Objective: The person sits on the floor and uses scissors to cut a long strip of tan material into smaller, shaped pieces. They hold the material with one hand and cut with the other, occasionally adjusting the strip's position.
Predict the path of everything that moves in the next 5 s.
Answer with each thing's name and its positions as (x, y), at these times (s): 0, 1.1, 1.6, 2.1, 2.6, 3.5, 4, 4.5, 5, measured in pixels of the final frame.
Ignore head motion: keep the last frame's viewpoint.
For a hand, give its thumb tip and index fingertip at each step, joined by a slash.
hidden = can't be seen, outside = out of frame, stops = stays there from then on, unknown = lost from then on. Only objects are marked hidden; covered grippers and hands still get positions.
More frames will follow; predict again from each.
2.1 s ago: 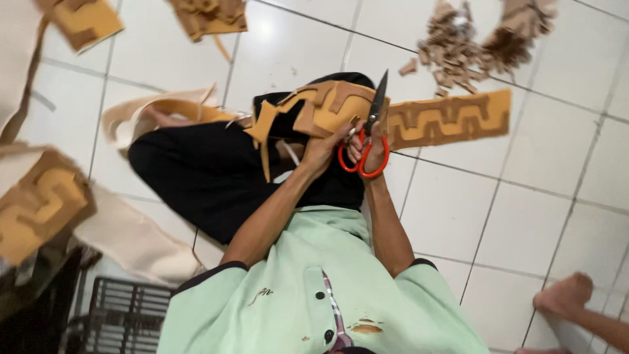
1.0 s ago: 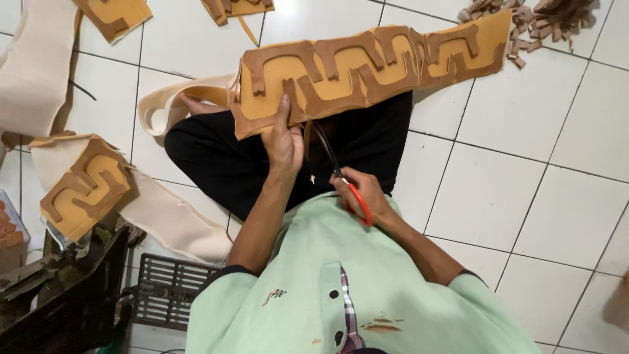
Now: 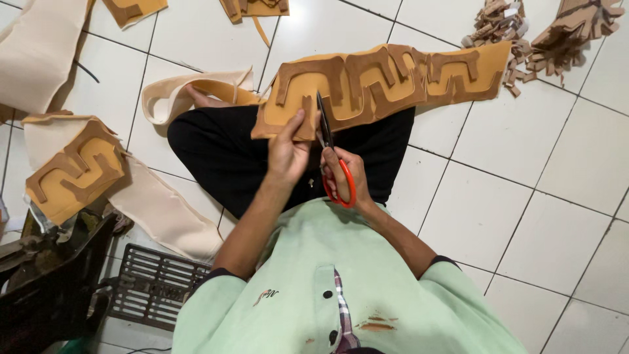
red-handled scissors: (331, 155) (351, 140) (337, 156) (329, 168) (319, 171) (319, 140) (327, 113) (309, 133) (301, 135)
long tan strip with brown shapes: (378, 84) (364, 84) (361, 85) (343, 87) (338, 92) (325, 97) (360, 87) stops
tan U-shaped cut piece: hidden hidden hidden hidden hidden (265, 156) (233, 94) (201, 90) (209, 103)
left hand: (297, 113)/(298, 100) (276, 116)/(275, 89) (277, 112)/(274, 84) (253, 93)/(254, 77) (271, 119)/(263, 100) (241, 129)/(244, 112) (219, 115)/(222, 103) (220, 84)/(222, 72) (240, 102)/(234, 87)
right hand: (327, 150)/(324, 169) (340, 146)/(354, 155) (314, 141)/(316, 158) (310, 162)/(309, 164) (293, 151)/(303, 167) (312, 143)/(323, 158) (321, 110)/(326, 129) (298, 134)/(299, 142) (291, 139)/(296, 147)

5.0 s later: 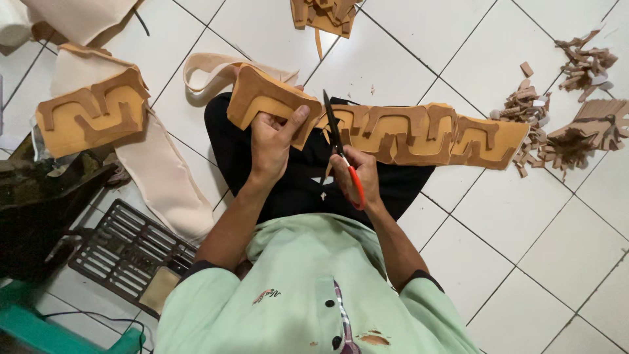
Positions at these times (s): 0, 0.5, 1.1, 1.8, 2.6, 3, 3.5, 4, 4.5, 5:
red-handled scissors: (342, 155) (345, 162) (352, 168) (353, 165) (348, 168) (346, 173) (353, 173) (353, 161) (362, 162) (368, 181)
tan U-shaped cut piece: (273, 99) (276, 103) (285, 89) (290, 85) (297, 95) (300, 100) (317, 121) (329, 142) (321, 139) hidden
left hand: (303, 108)/(300, 93) (310, 118)/(310, 110) (313, 119)/(313, 110) (309, 117)/(309, 101) (315, 121)/(311, 100) (314, 123)/(310, 97) (323, 126)/(323, 113) (323, 120)/(322, 106) (325, 115)/(325, 97) (331, 95)/(324, 108)
right hand: (332, 156)/(332, 165) (332, 168)/(335, 161) (340, 174)/(344, 170) (346, 169)/(341, 168) (340, 170)/(333, 168) (338, 174)/(334, 181) (345, 168)/(335, 176) (348, 161)/(336, 165) (362, 161)/(353, 176) (371, 173)/(356, 185)

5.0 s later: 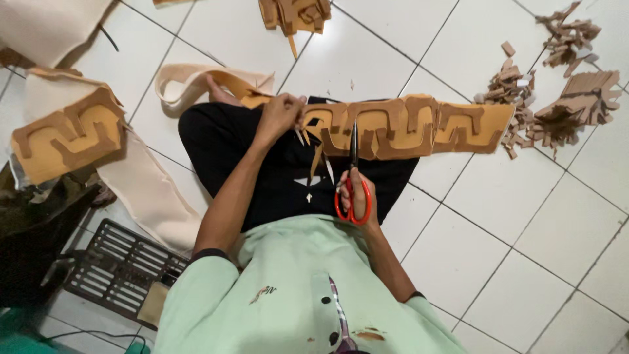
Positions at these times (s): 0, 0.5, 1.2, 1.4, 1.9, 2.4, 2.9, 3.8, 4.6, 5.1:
red-handled scissors: (354, 177) (371, 174) (324, 187) (322, 179) (317, 175) (315, 163) (322, 168) (328, 176) (331, 175) (331, 165)
long tan strip with brown shapes: (405, 127) (402, 124) (385, 118) (378, 122) (379, 128) (407, 127) stops
tan U-shaped cut piece: hidden hidden hidden hidden hidden (272, 127) (264, 119) (264, 112) (290, 126) (303, 140)
left hand: (309, 93)/(304, 107) (304, 93)/(285, 113) (288, 98)/(288, 90) (294, 114)/(284, 99) (293, 124)/(289, 115) (288, 128)/(285, 120) (284, 128)/(285, 119) (291, 145)/(292, 110) (301, 135)/(303, 125) (301, 128)/(300, 111)
right hand: (356, 168)/(342, 182) (367, 168)/(355, 178) (317, 187)/(315, 192) (312, 178)/(308, 180) (309, 174)/(306, 182) (309, 160)/(304, 172) (313, 170)/(310, 173) (323, 179)/(316, 180) (323, 174)/(320, 185) (323, 162)/(315, 160)

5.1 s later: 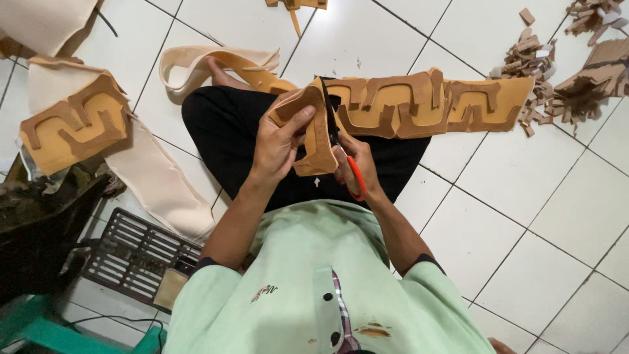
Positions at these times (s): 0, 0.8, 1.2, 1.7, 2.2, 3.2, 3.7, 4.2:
red-handled scissors: (340, 148) (360, 148) (377, 161) (391, 170) (365, 160) (383, 154) (400, 148) (396, 149)
long tan strip with brown shapes: (423, 104) (423, 104) (423, 104) (441, 93) (409, 93) (413, 100) (424, 102) (424, 105)
tan U-shaped cut piece: (311, 123) (309, 26) hidden hidden hidden hidden hidden hidden
left hand: (308, 109)/(307, 92) (294, 18)/(290, 3) (329, 120)/(332, 122) (391, 81)/(389, 80) (348, 108)/(345, 97) (334, 108)/(339, 102) (344, 106)/(345, 95) (338, 99)/(341, 82)
right hand: (332, 145)/(323, 143) (362, 143)/(348, 158) (383, 155)/(364, 166) (389, 166)/(375, 175) (364, 157)/(351, 160) (385, 153)/(370, 164) (394, 147)/(387, 160) (387, 148)/(385, 157)

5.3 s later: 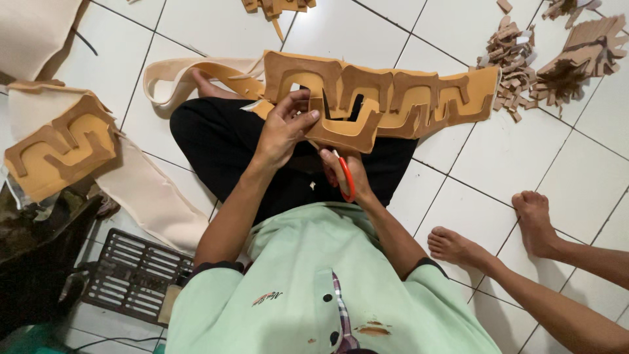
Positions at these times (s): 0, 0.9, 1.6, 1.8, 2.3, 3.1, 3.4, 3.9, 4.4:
red-handled scissors: (342, 171) (357, 135) (323, 135) (325, 139) (334, 148) (343, 141) (332, 154) stops
tan U-shaped cut piece: hidden (309, 159) (255, 87) (255, 89) (256, 94) (255, 88) (260, 88) (276, 98) (289, 112)
left hand: (315, 115)/(313, 95) (284, 125)/(290, 107) (275, 93)/(271, 84) (276, 96)/(271, 84) (281, 103)/(276, 89) (283, 111)/(278, 93) (285, 113)/(278, 95) (290, 109)/(290, 102) (287, 104)/(289, 87)
right hand: (325, 152)/(324, 160) (348, 136)/(360, 150) (317, 137)/(312, 146) (319, 140)/(318, 151) (347, 140)/(323, 161) (328, 150)/(331, 141) (325, 157)/(317, 159) (325, 157)/(320, 161) (326, 154)/(325, 164)

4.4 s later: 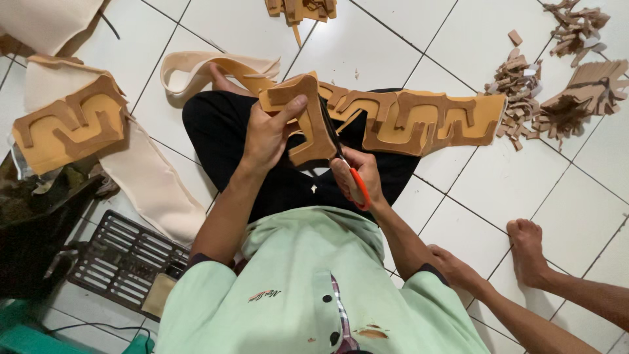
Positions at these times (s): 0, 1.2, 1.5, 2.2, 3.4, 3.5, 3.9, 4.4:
red-handled scissors: (342, 157) (360, 151) (369, 167) (346, 188) (349, 161) (355, 160) (356, 165) (356, 168)
long tan strip with brown shapes: (408, 120) (408, 120) (408, 120) (404, 116) (406, 130) (421, 128) stops
tan U-shaped cut piece: (305, 113) (310, 8) hidden hidden hidden hidden hidden hidden
tan U-shaped cut piece: hidden hidden hidden hidden (311, 122) (308, 120) (305, 116) (305, 102)
left hand: (304, 104)/(307, 88) (298, 13)/outside (318, 83)/(313, 91) (326, 95)/(323, 90) (329, 124)/(323, 119) (327, 125)/(321, 120) (325, 127)/(323, 119) (322, 132)/(323, 114)
right hand: (335, 158)/(332, 168) (363, 146)/(348, 160) (373, 160)/(355, 171) (340, 182)/(338, 189) (346, 158)/(339, 173) (349, 158)/(342, 171) (353, 166)/(344, 174) (352, 172)/(343, 176)

